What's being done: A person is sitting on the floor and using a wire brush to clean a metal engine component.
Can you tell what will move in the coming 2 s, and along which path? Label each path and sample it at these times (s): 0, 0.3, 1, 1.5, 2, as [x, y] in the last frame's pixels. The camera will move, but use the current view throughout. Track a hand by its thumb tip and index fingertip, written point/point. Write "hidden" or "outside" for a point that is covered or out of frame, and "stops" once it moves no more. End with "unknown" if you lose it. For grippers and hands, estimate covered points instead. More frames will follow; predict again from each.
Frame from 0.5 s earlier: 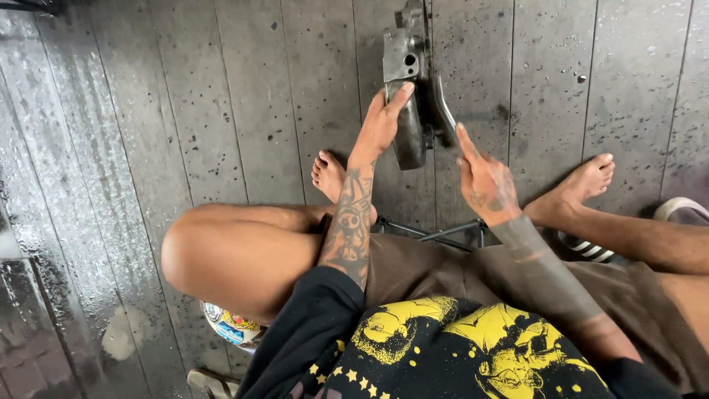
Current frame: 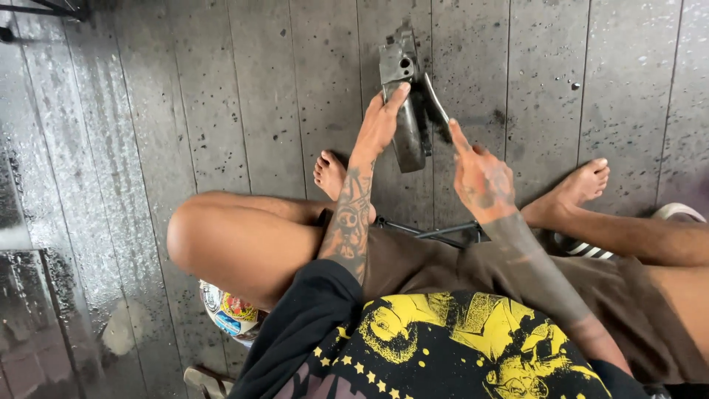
dark metal engine casing: [405, 100] [407, 108] [408, 112] [383, 109] [367, 103]
white-handled wire brush: [439, 111] [456, 118] [440, 117] [478, 134] [472, 123]
left hand: [417, 74]/[390, 82] [406, 82]/[381, 94] [408, 83]/[403, 83] [367, 86]/[351, 91] [325, 88]/[331, 88]
right hand: [456, 152]/[464, 120] [472, 160]/[470, 125] [468, 163]/[454, 124] [492, 176]/[492, 145] [479, 157]/[495, 127]

